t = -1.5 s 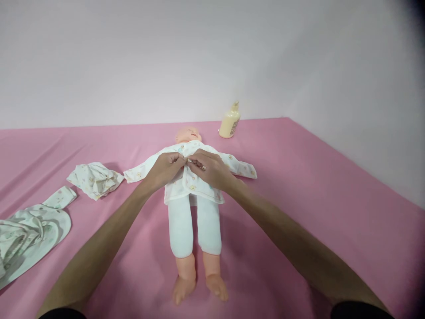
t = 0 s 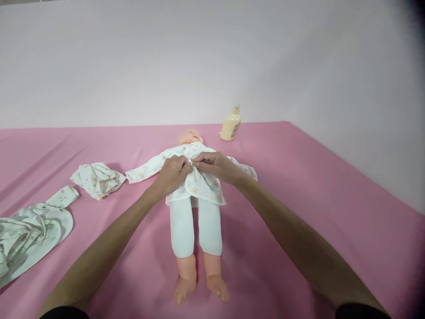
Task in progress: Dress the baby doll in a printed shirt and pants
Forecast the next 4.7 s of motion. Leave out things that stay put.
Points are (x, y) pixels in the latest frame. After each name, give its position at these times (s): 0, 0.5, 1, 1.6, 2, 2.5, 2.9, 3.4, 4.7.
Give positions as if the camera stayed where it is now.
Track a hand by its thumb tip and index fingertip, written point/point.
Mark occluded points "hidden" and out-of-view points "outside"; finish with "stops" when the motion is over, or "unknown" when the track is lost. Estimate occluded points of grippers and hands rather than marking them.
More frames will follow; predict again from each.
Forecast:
left hand: (188, 165)/(184, 172) (190, 161)/(184, 170) (195, 159)/(191, 170) (193, 158)/(191, 167) (190, 161)/(186, 170) (188, 190)/(182, 183) (182, 194)/(184, 190) (185, 198)/(185, 201) (187, 202)/(192, 185)
right hand: (194, 165)/(191, 166) (195, 165)/(197, 163) (195, 164)/(198, 165) (193, 165)/(196, 165) (192, 164)/(194, 167) (197, 201)/(203, 194) (204, 193)/(204, 202) (209, 206)/(202, 207) (212, 201)/(208, 204)

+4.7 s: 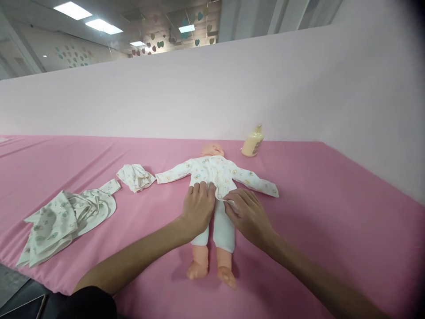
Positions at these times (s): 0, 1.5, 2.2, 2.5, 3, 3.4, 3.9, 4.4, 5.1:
white printed baby shirt: (212, 175) (222, 176) (221, 177) (221, 177) (223, 180) (227, 182) stops
white printed baby pants: (135, 177) (135, 177) (135, 177) (135, 177) (135, 177) (135, 177) (133, 173) (139, 177) (190, 199)
left hand: (207, 200)/(212, 187) (195, 192)/(211, 173) (206, 202)/(207, 206) (205, 201)/(206, 208) (206, 195)/(203, 195) (156, 178)/(155, 171) (147, 178)/(142, 179) (128, 166)/(127, 168) (196, 143)/(197, 146)
right hand: (228, 201)/(225, 202) (228, 199)/(225, 197) (228, 200)/(221, 202) (228, 207)/(225, 217) (227, 209)/(221, 211) (237, 206)/(234, 189) (237, 219)/(240, 195) (236, 219)/(239, 195) (202, 177)/(203, 167)

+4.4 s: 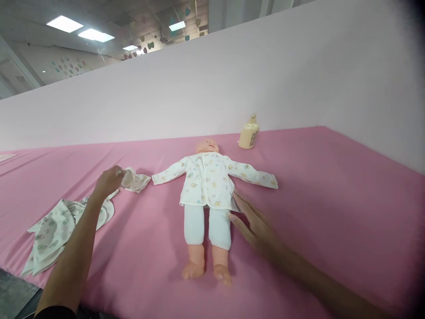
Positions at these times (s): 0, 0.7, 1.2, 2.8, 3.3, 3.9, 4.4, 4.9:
white printed baby pants: (133, 181) (151, 198) (155, 189) (210, 160) (183, 203) (165, 204) (164, 220) (159, 229)
left hand: (121, 171)/(121, 173) (168, 142)/(174, 145) (167, 149)/(169, 144) (90, 140)/(87, 132) (154, 157)/(155, 150) (173, 163)/(165, 161) (184, 175)/(180, 177) (190, 183)/(185, 183)
right hand: (231, 215)/(232, 190) (179, 177)/(184, 166) (203, 152)/(209, 157) unknown

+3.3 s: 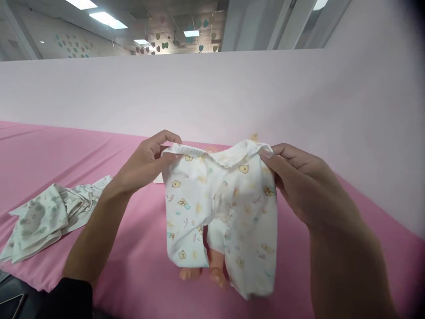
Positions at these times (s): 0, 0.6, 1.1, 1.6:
white printed baby pants: (222, 204) (214, 204) (208, 217) (199, 225)
left hand: (183, 156)/(181, 149) (201, 165)/(189, 161) (210, 178)/(201, 179) (215, 186)/(206, 185)
right hand: (260, 153)/(263, 172) (249, 175)/(254, 150) (206, 187)/(209, 180) (199, 209)/(216, 208)

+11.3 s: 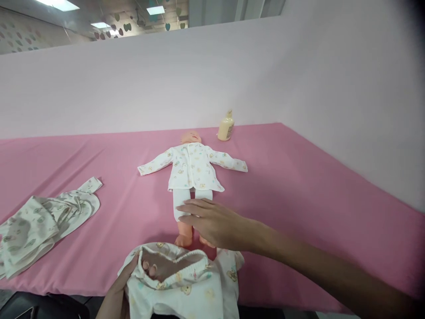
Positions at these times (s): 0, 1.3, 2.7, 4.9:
white printed baby pants: (183, 284) (194, 269) (196, 266) (193, 256)
left hand: (148, 258)/(147, 267) (162, 240)/(169, 227) (171, 229)/(180, 221) unknown
right hand: (199, 231)/(183, 229) (179, 217)/(178, 222) (210, 259)/(210, 262) (192, 252)/(195, 246)

